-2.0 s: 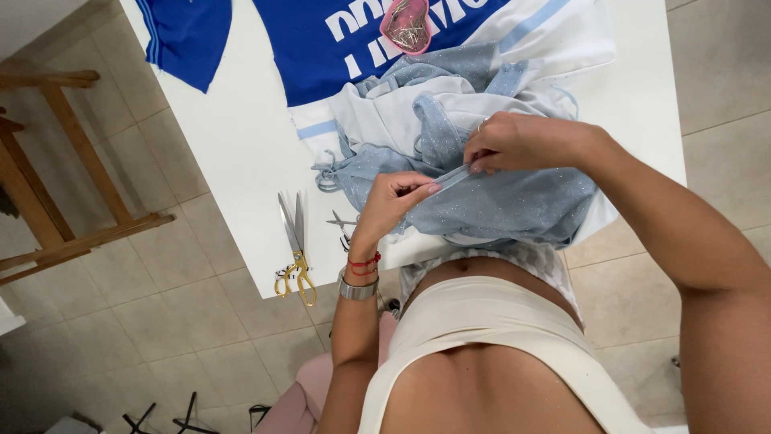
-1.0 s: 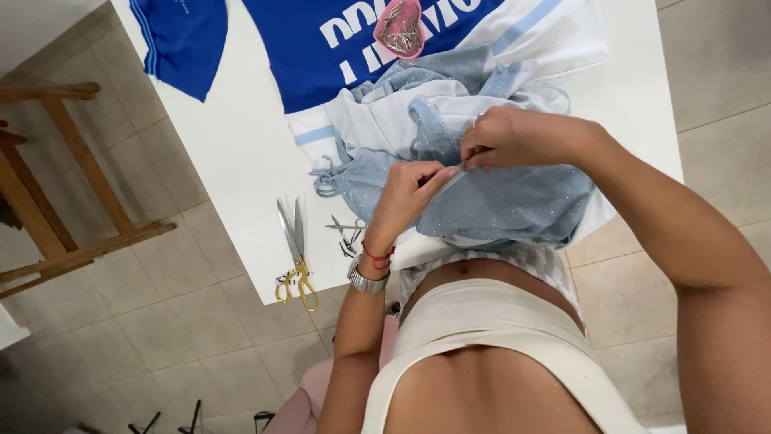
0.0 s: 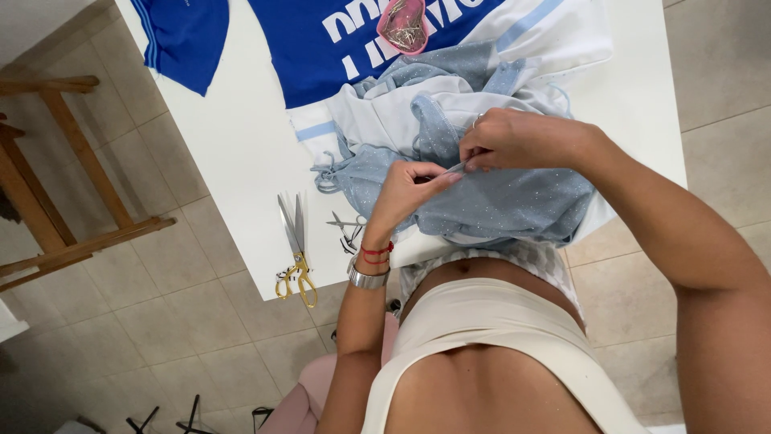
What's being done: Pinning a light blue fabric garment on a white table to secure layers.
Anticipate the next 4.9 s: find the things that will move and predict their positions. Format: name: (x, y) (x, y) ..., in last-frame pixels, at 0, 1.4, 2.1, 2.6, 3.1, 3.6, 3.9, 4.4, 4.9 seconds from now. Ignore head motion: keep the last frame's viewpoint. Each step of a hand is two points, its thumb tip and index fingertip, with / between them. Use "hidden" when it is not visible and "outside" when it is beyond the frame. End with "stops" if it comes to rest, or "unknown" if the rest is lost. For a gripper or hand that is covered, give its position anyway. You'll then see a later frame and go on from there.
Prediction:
light blue sparkly garment: (479, 189) (448, 158) (456, 157) (462, 158) (455, 154) stops
right hand: (472, 170)/(477, 170) (409, 15)/outside (414, 4)/(418, 4) (528, 0)/outside (479, 166)/(480, 169) (482, 172)/(484, 177) (486, 174)/(490, 185) stops

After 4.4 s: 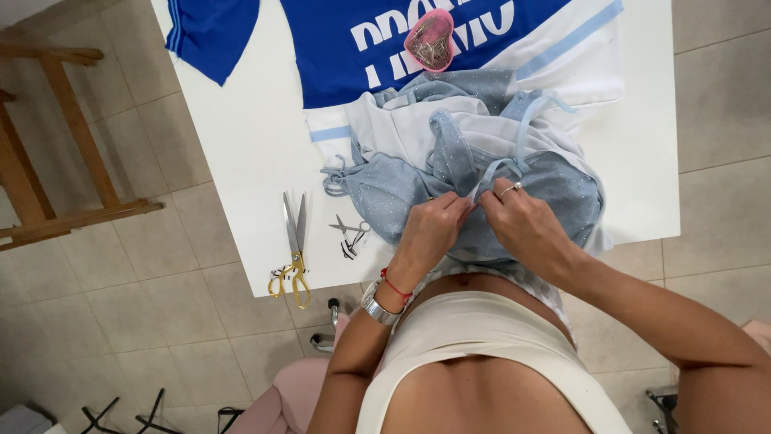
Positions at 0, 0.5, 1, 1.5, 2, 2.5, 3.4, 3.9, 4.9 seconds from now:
left hand: (468, 207)/(467, 209) (467, 202)/(467, 201) (470, 203)/(471, 203) (470, 204)/(471, 197) (467, 208)/(470, 201) (465, 215)/(474, 208) (464, 210)/(473, 207) (457, 209)/(468, 204) (477, 199)/(484, 199)
right hand: (492, 200)/(495, 208) (491, 197)/(498, 205) (487, 197)/(492, 201) (482, 199)/(486, 196) (484, 198)/(482, 196) (488, 199)/(482, 197) (502, 191)/(497, 190) (480, 181)/(493, 182) (515, 173)/(511, 164)

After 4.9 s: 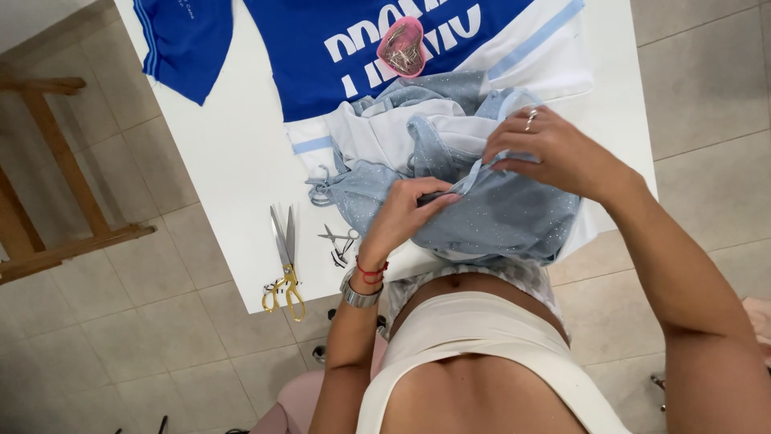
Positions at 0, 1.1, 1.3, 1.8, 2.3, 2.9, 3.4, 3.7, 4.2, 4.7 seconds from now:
light blue sparkly garment: (458, 176) (457, 179) (457, 181) (471, 189) (476, 189) (474, 190) (459, 185) (454, 186) (451, 191) (460, 186)
left hand: (456, 196)/(462, 196) (454, 208)/(463, 206) (453, 207)/(462, 205) (448, 202)/(460, 196) (441, 199)/(452, 190) (443, 203)/(448, 201) (403, 218)/(402, 220) (439, 208)/(426, 176) (444, 184)/(448, 171) (437, 182)/(448, 178)
right hand: (490, 168)/(486, 160) (484, 198)/(484, 186) (486, 194)/(480, 176) (479, 181)/(472, 175) (483, 171)/(473, 166) (484, 168)/(491, 169) (490, 168)/(497, 168) (485, 166)/(491, 169) (474, 176)/(477, 154) (487, 164)/(489, 154)

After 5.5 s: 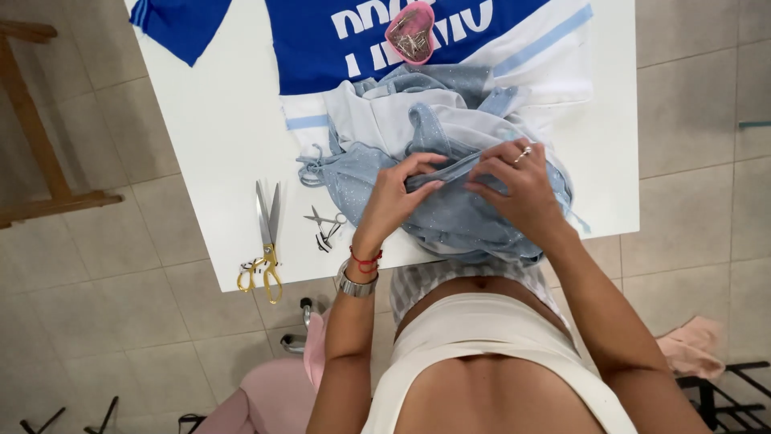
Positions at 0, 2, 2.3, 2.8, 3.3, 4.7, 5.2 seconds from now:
left hand: (444, 186)/(446, 158) (436, 177)/(439, 161) (437, 180)/(438, 161) (438, 177)/(437, 160) (434, 171)/(437, 163) (446, 173)/(448, 175) (447, 170)/(448, 171)
right hand: (464, 184)/(473, 176) (464, 187)/(474, 177) (458, 182)/(461, 164) stops

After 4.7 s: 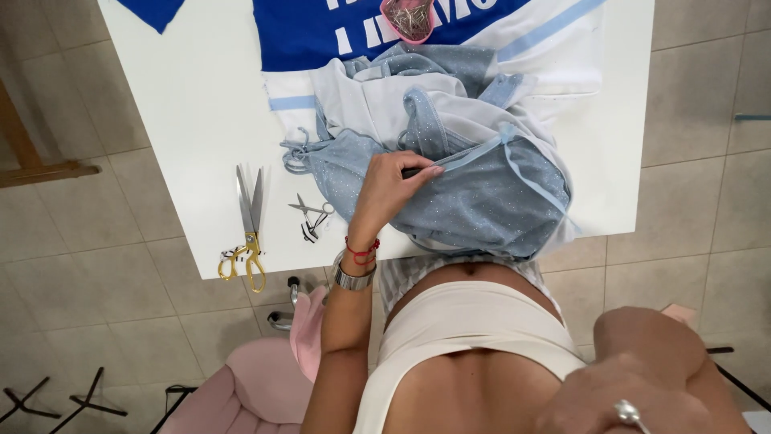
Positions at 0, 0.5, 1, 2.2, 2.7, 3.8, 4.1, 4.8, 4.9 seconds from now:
light blue sparkly garment: (451, 166) (449, 161) (451, 174) (447, 162) (448, 163) (450, 169) (450, 170) (443, 178) (439, 178)
left hand: (440, 168)/(442, 170) (441, 165)/(442, 166) (443, 173)/(445, 175) (444, 175)/(447, 178) (444, 175)/(450, 172) (444, 178)/(449, 175) (446, 179)/(452, 175) (428, 180)/(439, 177) (418, 183)/(428, 183)

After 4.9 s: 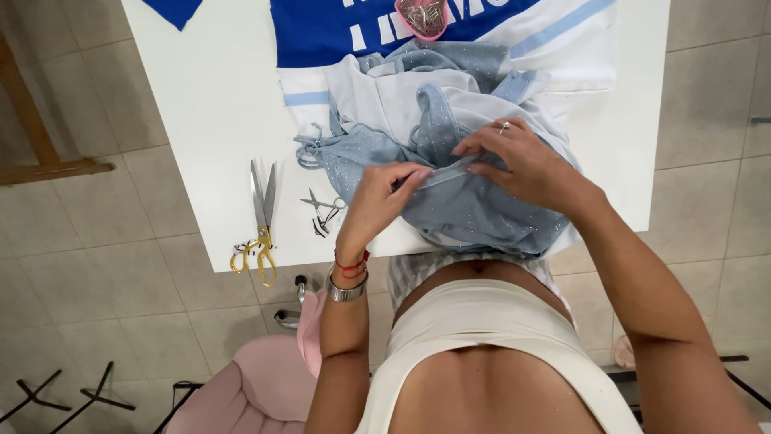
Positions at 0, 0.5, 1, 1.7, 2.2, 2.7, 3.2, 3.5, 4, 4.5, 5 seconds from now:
light blue sparkly garment: (451, 169) (445, 163) (444, 166) (436, 152) (444, 155) (436, 174) (444, 177) (453, 168) (451, 169) (453, 173) (455, 176)
left hand: (429, 173)/(439, 174) (430, 181)/(436, 179) (418, 192)/(422, 171) (402, 199)/(388, 177) (397, 186)/(397, 170) (406, 190)/(401, 187) (427, 181)/(429, 169) (437, 178)/(437, 181) (433, 176)/(427, 163) (445, 181)/(438, 166) (445, 178)/(438, 178)
right hand: (466, 174)/(460, 152) (441, 184)/(446, 174) (448, 165)/(452, 164) (409, 191)/(415, 189) (533, 16)/(543, 17) (428, 165)/(431, 155) (450, 172)/(459, 177) (458, 158)/(461, 166) (463, 158)/(460, 160) (467, 165)/(458, 165) (469, 160)/(463, 159)

